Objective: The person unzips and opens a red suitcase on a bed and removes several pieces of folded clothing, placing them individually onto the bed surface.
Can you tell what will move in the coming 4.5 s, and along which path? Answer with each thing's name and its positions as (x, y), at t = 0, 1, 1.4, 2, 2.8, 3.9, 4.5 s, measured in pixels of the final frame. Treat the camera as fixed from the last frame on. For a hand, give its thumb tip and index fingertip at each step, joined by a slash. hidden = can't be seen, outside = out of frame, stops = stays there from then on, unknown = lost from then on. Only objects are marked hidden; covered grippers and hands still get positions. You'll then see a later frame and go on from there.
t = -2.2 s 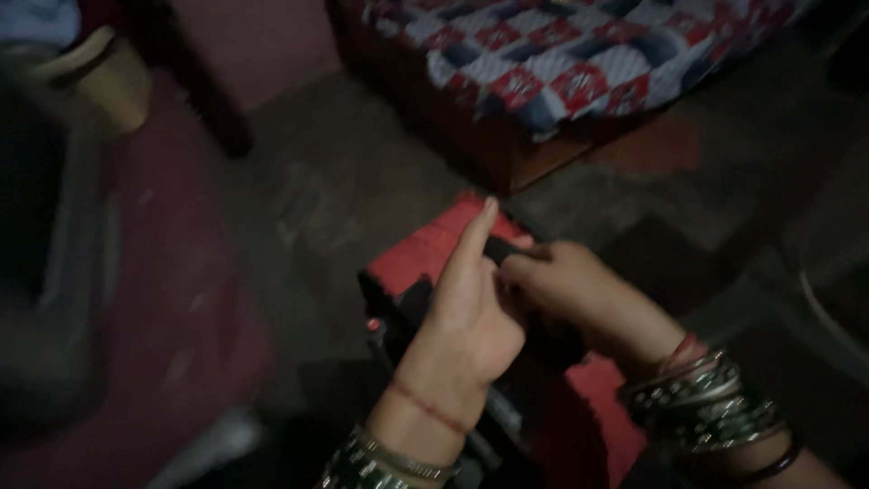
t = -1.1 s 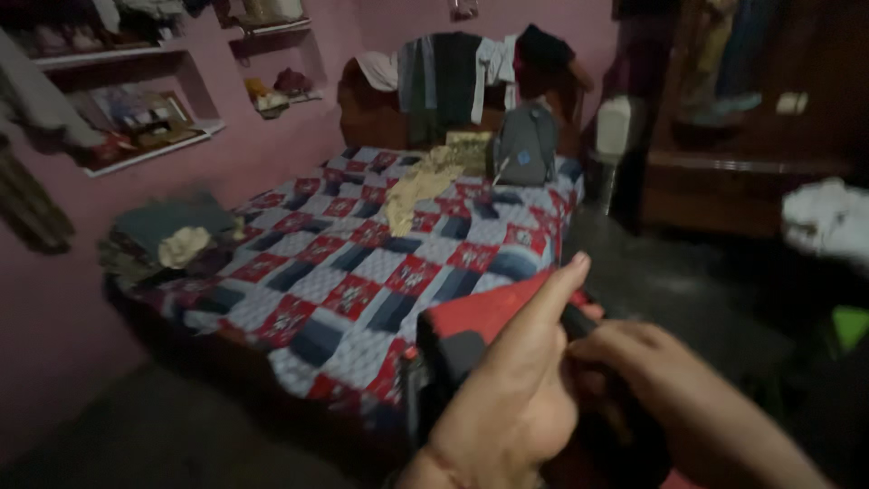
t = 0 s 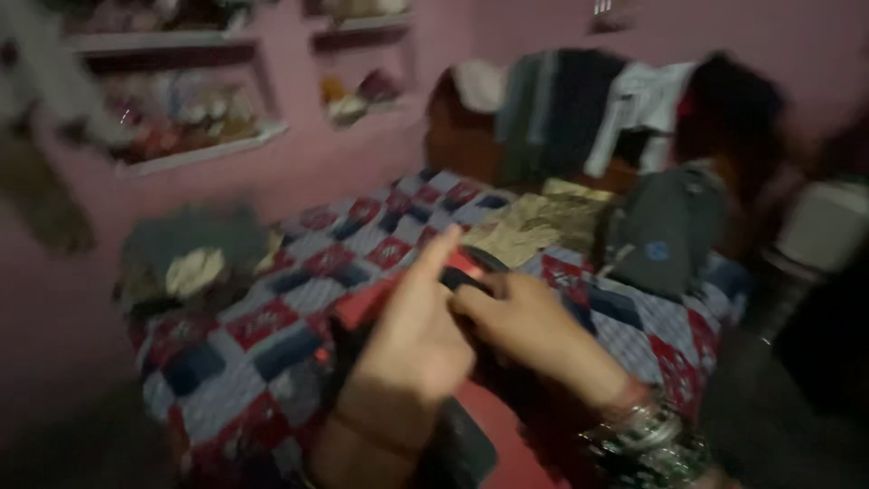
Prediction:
red and black suitcase: (455, 394) (430, 400) (411, 409) (359, 467) (409, 374) (388, 430) outside
left hand: (446, 238)/(478, 262) (341, 351)/(352, 350) (279, 399)/(296, 402) outside (298, 368)/(313, 374) outside outside
right hand: (461, 303)/(466, 333) (462, 357)/(467, 304) (427, 364)/(421, 304) (324, 408)/(295, 387) (419, 299)/(414, 293) (379, 402)/(358, 375) outside

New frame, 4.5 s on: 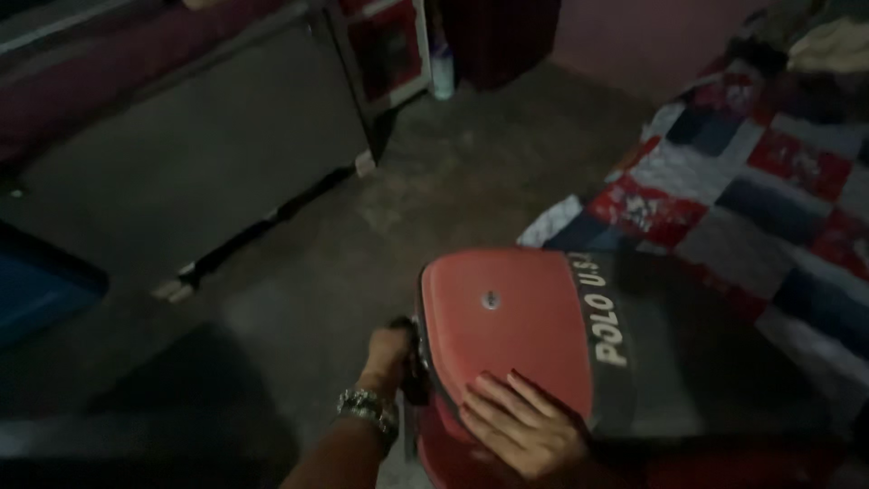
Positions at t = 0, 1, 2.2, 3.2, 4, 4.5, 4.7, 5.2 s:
red and black suitcase: (604, 360) (555, 380) (643, 349) (727, 270) (717, 257) (717, 265) (720, 269) (706, 289)
left hand: (408, 331)/(415, 341) (392, 339)/(373, 351) (487, 258)/(467, 279) (616, 182)/(588, 178) (632, 189)/(612, 164) (612, 185)/(572, 189) (590, 196)/(560, 212) (559, 237)/(539, 265)
right hand: (469, 449)/(463, 407) (659, 312)/(700, 306) (778, 286)/(811, 285) (800, 237)/(846, 222) (803, 222)/(841, 206) (823, 218)/(859, 203) (829, 250)/(856, 226) outside

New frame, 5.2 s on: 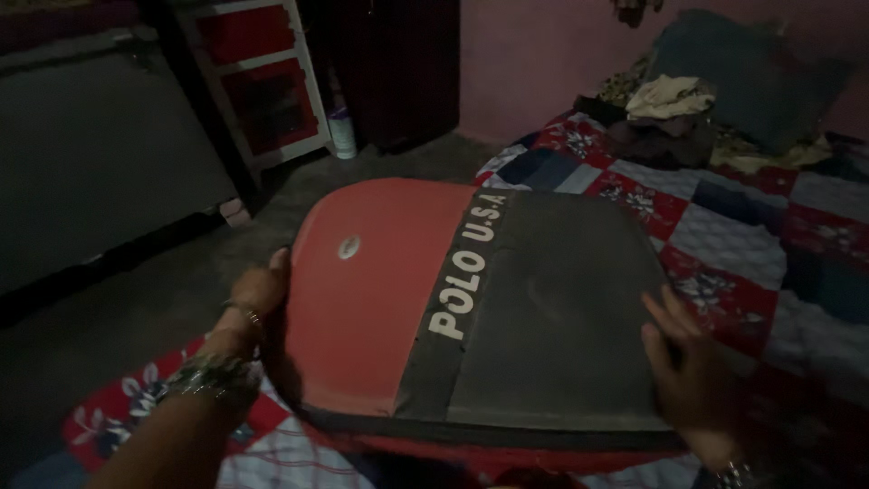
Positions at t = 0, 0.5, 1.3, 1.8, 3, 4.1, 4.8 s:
red and black suitcase: (462, 312) (479, 340) (485, 333) (490, 350) (480, 307) stops
left hand: (283, 248)/(278, 290) (271, 333)/(255, 337) (324, 303)/(300, 275) (338, 345)/(320, 310) (412, 284)/(395, 244) (373, 211)/(378, 217) (493, 223)/(489, 211)
right hand: (650, 325)/(648, 302) (661, 308)/(660, 285) (576, 337)/(566, 288) (580, 374)/(569, 317) (421, 263)/(414, 230) (402, 214)/(409, 205) (497, 197)/(491, 207)

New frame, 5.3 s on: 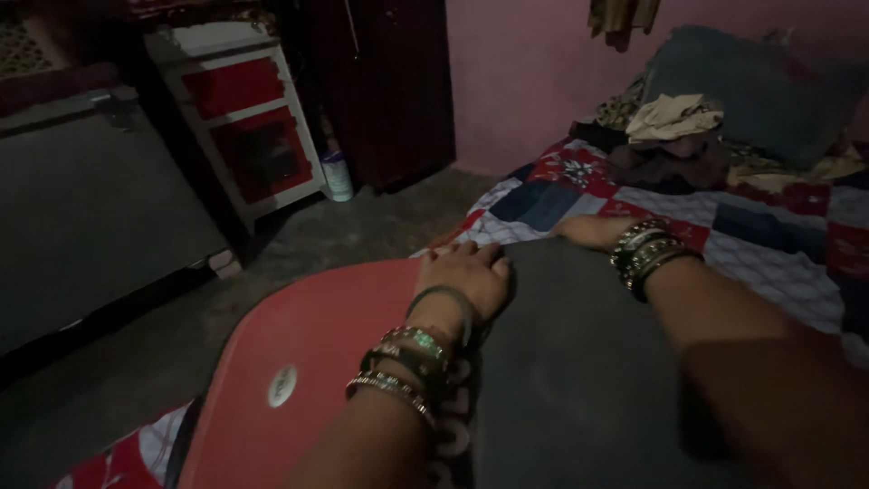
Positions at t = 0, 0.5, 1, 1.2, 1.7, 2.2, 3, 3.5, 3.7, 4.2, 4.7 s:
red and black suitcase: (462, 394) (462, 394) (462, 394) (462, 394) (461, 365) (469, 361) (439, 370) (445, 382) (437, 393) (431, 453) outside
left hand: (498, 259)/(492, 244) (520, 262)/(507, 241) (515, 256)/(501, 244) (513, 257)/(502, 244) (529, 259)/(510, 244) (579, 250)/(554, 244) (597, 253)/(573, 237) (600, 254)/(577, 246) (599, 268)/(573, 253) (663, 429)/(631, 354) outside
right hand: (558, 233)/(558, 240) (568, 242)/(557, 246) (567, 236)/(556, 241) (568, 240)/(556, 241) (573, 242)/(555, 241) (571, 240)/(559, 244) (573, 244)/(564, 244) (624, 254)/(620, 256) (646, 271)/(641, 271) (712, 367)/(700, 364) outside

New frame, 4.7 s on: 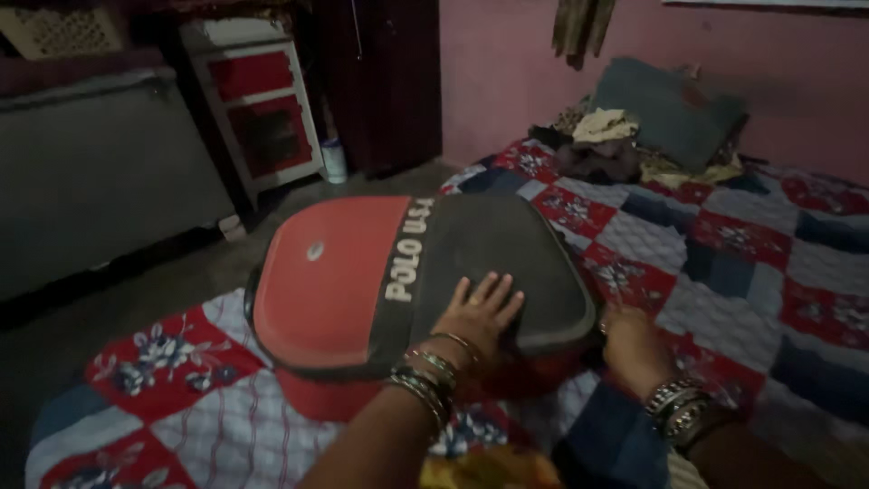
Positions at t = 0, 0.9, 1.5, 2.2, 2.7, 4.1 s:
red and black suitcase: (414, 292) (409, 311) (410, 309) (408, 313) (407, 311) (386, 310)
left hand: (502, 360)/(520, 294) (476, 404)/(490, 334) (487, 391)/(514, 327) (490, 400)/(512, 331) (434, 379)/(438, 358) (267, 393)/(260, 387)
right hand: (617, 338)/(607, 324) (584, 344)/(606, 317) (611, 351)/(605, 346) (584, 355)/(593, 355) (439, 373)/(443, 368) (385, 383)/(361, 321)

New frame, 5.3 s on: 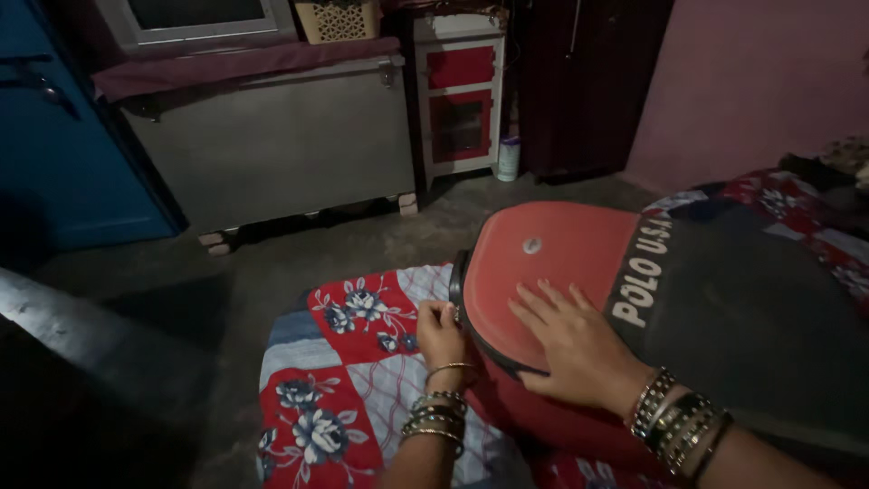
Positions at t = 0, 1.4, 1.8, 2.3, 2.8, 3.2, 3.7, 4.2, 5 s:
red and black suitcase: (645, 319) (643, 271) (660, 291) (672, 313) (720, 324) (698, 299) (673, 288) (669, 278) (666, 279)
left hand: (449, 303)/(449, 309) (494, 223)/(497, 228) (484, 256)/(487, 242) (467, 281)/(470, 300) (481, 210)/(502, 221) (455, 254)/(458, 248) (487, 248)/(505, 229) (498, 233)/(502, 229) (491, 240)/(495, 240)
right hand: (525, 378)/(510, 299) (522, 274)/(505, 250) (519, 259)/(505, 243) (569, 403)/(543, 315) (659, 346)/(648, 249) (653, 360)/(630, 277) (543, 261)/(542, 238) (540, 256)/(537, 231) (536, 254)/(532, 229)

